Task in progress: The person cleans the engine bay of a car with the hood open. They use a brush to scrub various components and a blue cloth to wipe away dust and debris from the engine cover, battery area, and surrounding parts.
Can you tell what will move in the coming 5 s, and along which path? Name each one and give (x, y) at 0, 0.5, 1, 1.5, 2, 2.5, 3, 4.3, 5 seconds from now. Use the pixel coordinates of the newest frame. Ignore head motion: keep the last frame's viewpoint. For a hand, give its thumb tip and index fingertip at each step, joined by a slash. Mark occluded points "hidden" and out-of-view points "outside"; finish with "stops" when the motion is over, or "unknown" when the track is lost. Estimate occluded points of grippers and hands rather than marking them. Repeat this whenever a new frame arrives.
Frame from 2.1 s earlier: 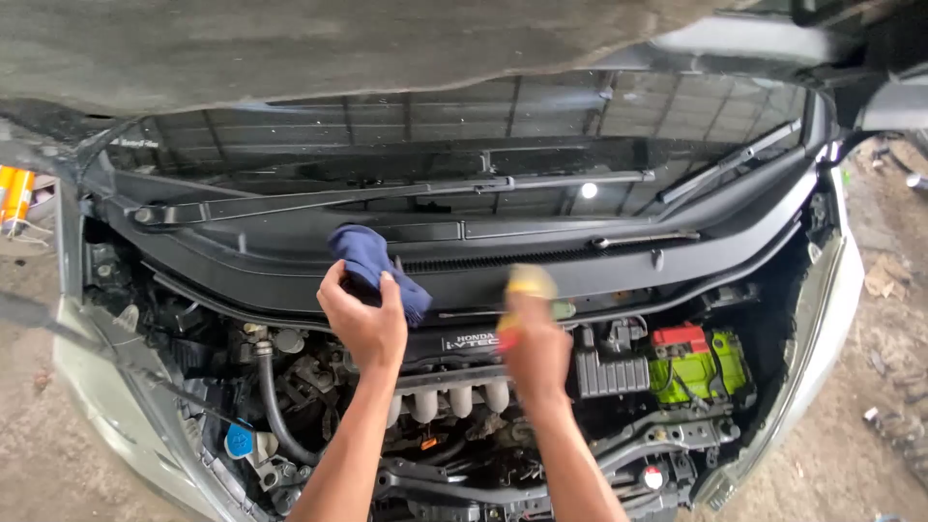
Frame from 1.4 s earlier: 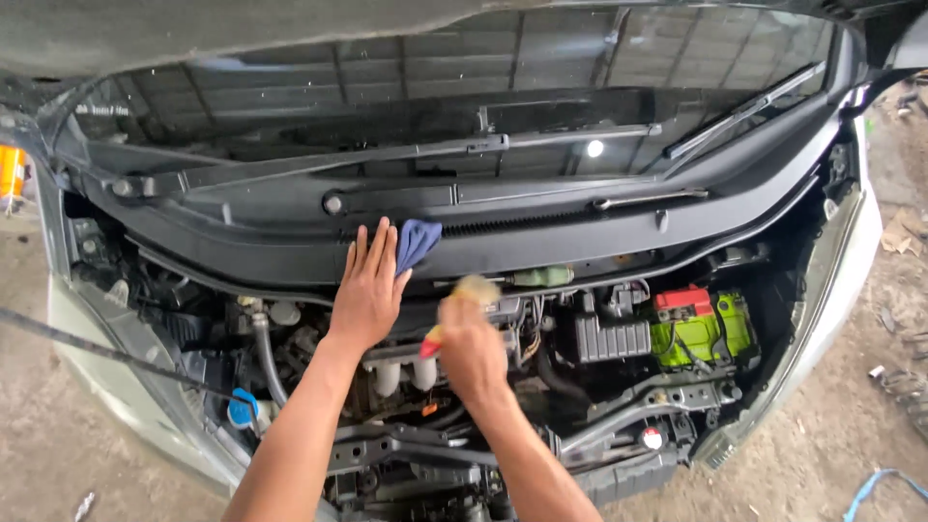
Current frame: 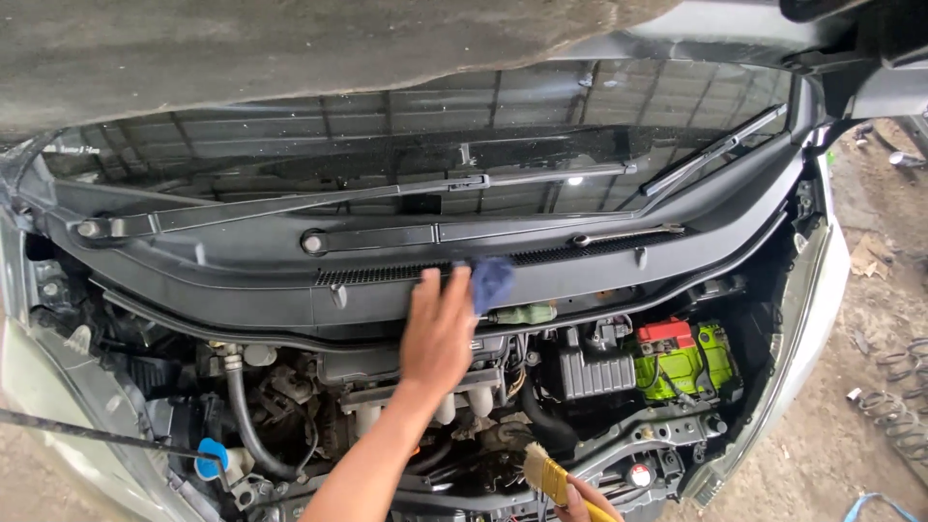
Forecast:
dark blue cloth: (486, 283) (402, 300) (429, 305) (368, 445) (353, 372) (347, 373) (340, 374) (291, 329) (343, 322)
yellow paintbrush with red tip: (566, 487) (543, 468) (571, 379) (380, 333) (404, 317) (319, 336) (338, 328) (462, 400) (486, 515)
left hand: (465, 305)/(473, 277) (391, 332)/(381, 299) (415, 329)/(410, 307) (349, 483)/(346, 453) (324, 403)/(339, 356) (333, 398)/(342, 368) (321, 399)/(339, 360) (303, 377)/(299, 343) (365, 351)/(372, 347)
right hand: (567, 486)/(565, 479) (540, 464)/(538, 457) (559, 376)/(564, 359) (376, 339)/(360, 315) (394, 328)/(386, 310) (312, 345)/(306, 327) (335, 347)/(319, 323) (466, 389)/(467, 388) (491, 498)/(487, 502)

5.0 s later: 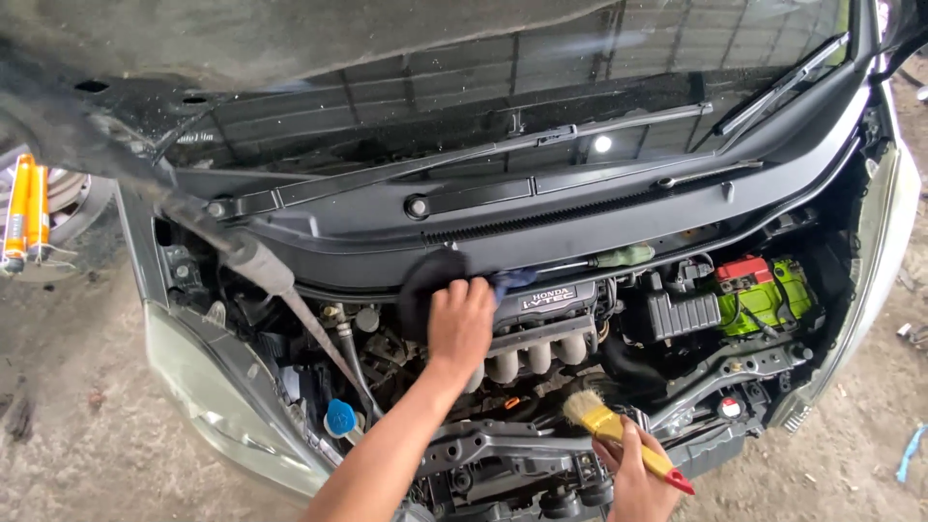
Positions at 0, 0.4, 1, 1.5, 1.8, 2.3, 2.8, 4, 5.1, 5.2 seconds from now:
dark blue cloth: (457, 278) (424, 283) (429, 430) (302, 461) (295, 458) (242, 431) (251, 381) (376, 252) (297, 240) (298, 235)
yellow paintbrush with red tip: (624, 438) (610, 405) (497, 298) (403, 311) (419, 293) (360, 316) (322, 287) (443, 313) (305, 273) (293, 269)
left hand: (482, 303)/(486, 299) (444, 306)/(445, 295) (413, 433)/(419, 424) (280, 458)/(285, 456) (267, 457)/(280, 459) (252, 441)/(252, 426) (242, 390)/(256, 369) (368, 289)/(367, 261) (272, 301)/(299, 251) (274, 300)/(297, 250)
right hand: (627, 422)/(621, 427) (613, 393)/(605, 384) (490, 312)/(492, 281) (401, 332)/(388, 325) (429, 315)/(398, 313) (352, 313)/(348, 323) (316, 287)/(308, 283) (431, 310)/(432, 294) (300, 290)/(283, 282) (287, 282)/(266, 272)

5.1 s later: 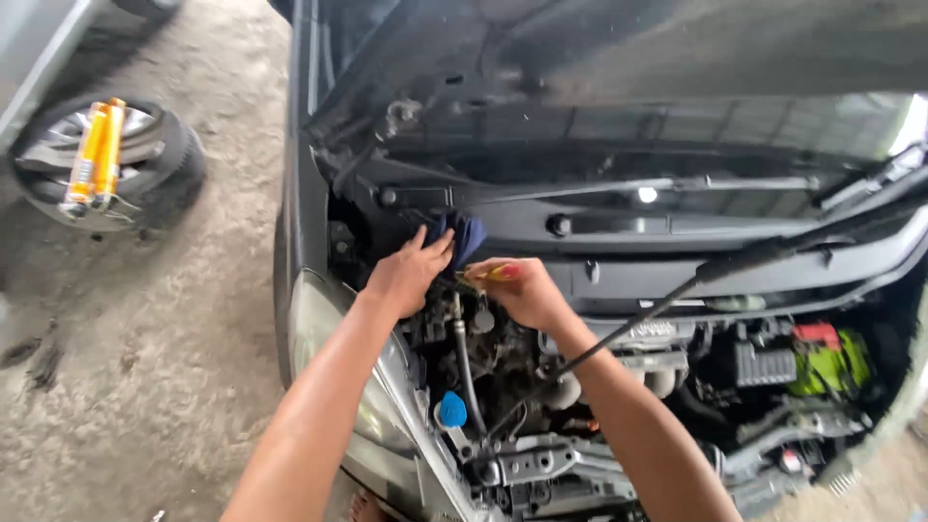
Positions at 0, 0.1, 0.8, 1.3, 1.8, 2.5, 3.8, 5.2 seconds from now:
dark blue cloth: (450, 239) (452, 236) (507, 255) (483, 238) (492, 232) (449, 227) (529, 259) (546, 244)
yellow paintbrush with red tip: (487, 273) (478, 267) (638, 403) (609, 370) (637, 412) (646, 399) (600, 349) (626, 417)
left hand: (415, 292)/(449, 250) (418, 292)/(447, 249) (504, 283)/(512, 261) (488, 266)/(499, 243) (509, 265)/(504, 265) (454, 264)/(458, 239) (533, 309)/(543, 280) (564, 301)/(565, 262)
right hand: (478, 287)/(467, 277) (467, 278)/(456, 266) (644, 402)/(648, 387) (615, 368)/(622, 365) (645, 410)/(648, 407) (642, 385)/(644, 384) (601, 338)/(603, 340) (634, 410)/(627, 411)

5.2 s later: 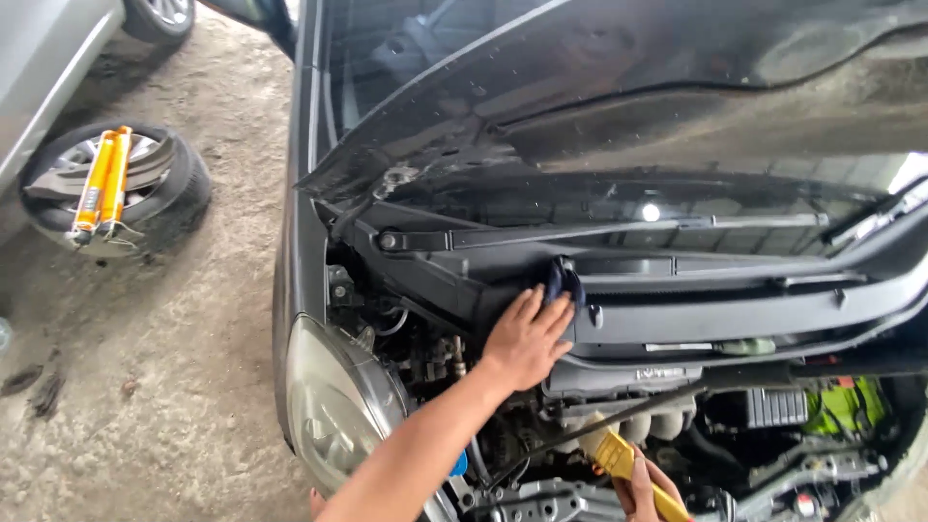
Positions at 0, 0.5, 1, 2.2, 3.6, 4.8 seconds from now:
dark blue cloth: (548, 287) (466, 274) (429, 271) (297, 295) (287, 286) (362, 240)
yellow paintbrush with red tip: (632, 470) (581, 451) (502, 422) (366, 276) (367, 249) (453, 353)
left hand: (567, 347)/(567, 306) (507, 313)/(498, 282) (402, 304)/(428, 286) (262, 301)/(281, 290) (270, 297)/(280, 282) (353, 263)/(360, 238)

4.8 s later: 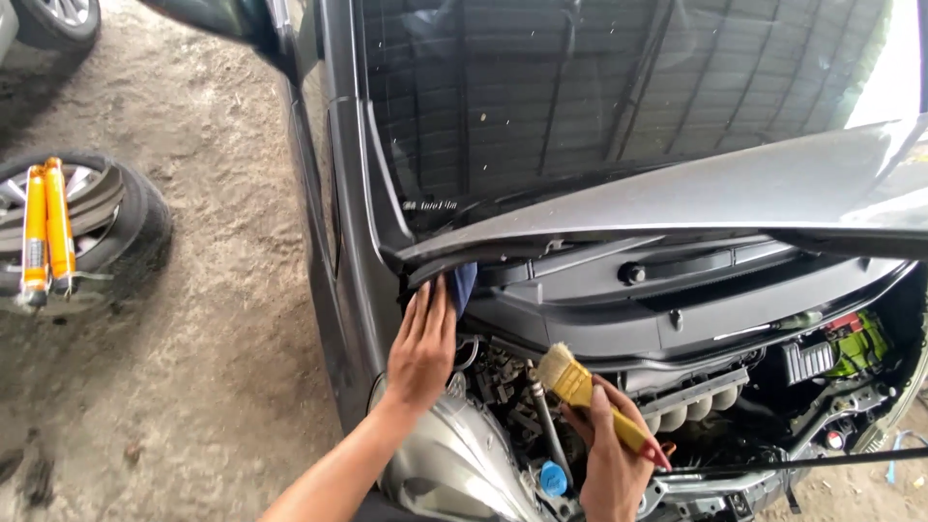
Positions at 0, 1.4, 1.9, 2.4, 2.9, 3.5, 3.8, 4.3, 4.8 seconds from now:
dark blue cloth: (455, 287) (487, 294) (519, 291) (538, 304) (424, 419) (385, 402) (355, 354) (434, 299) (424, 334)
yellow paintbrush with red tip: (599, 405) (625, 435) (638, 444) (636, 433) (440, 341) (461, 370) (462, 375) (537, 415) (550, 489)
left hand: (448, 314)/(454, 287) (517, 345)/(492, 290) (541, 352)/(525, 297) (525, 351)/(540, 333) (422, 458)/(427, 435) (358, 442)/(362, 410) (331, 382)/(335, 353) (434, 354)/(432, 324) (441, 389)/(448, 354)
right hand: (594, 390)/(591, 378) (628, 415)/(620, 410) (635, 429)/(627, 423) (639, 420)/(630, 413) (432, 343)/(428, 326) (455, 370)/(442, 358) (448, 384)/(435, 371) (517, 419)/(517, 400) (535, 482)/(534, 463)

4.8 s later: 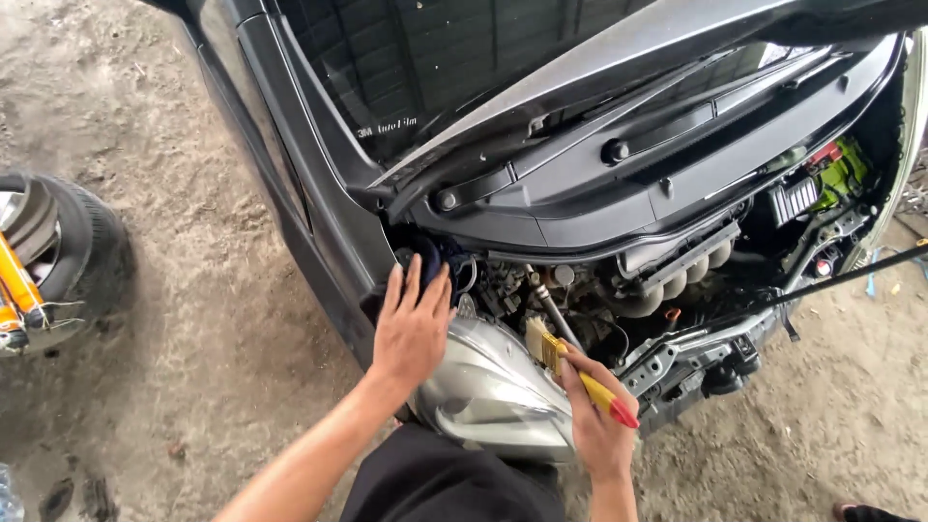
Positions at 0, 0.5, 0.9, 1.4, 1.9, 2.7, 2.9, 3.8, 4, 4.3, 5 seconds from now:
dark blue cloth: (422, 267) (442, 284) (449, 306) (513, 346) (527, 344) (530, 341) (528, 333) (534, 353) (536, 365) (536, 356) (543, 372)
yellow paintbrush with red tip: (580, 374) (601, 405) (598, 359) (563, 318) (552, 312) (538, 326) (555, 327) (766, 442) (765, 441) (778, 429) (796, 439)
left hand: (454, 315)/(451, 280) (452, 325)/(449, 299) (462, 330)/(457, 319) (526, 366)/(530, 333) (544, 375)/(525, 337) (548, 376)/(531, 338) (544, 365)/(538, 335) (550, 353)/(527, 330) (555, 356)/(531, 341) (558, 346)/(527, 334) (554, 352)/(539, 351)
right hand: (565, 372)/(560, 356) (584, 405)/(575, 389) (584, 364)/(579, 344) (546, 328)/(540, 323) (543, 324)/(547, 320) (540, 337)/(537, 334) (549, 336)/(548, 335) (765, 438)/(741, 424) (759, 432)/(737, 419) (776, 423)/(754, 405) (788, 430)/(766, 415)

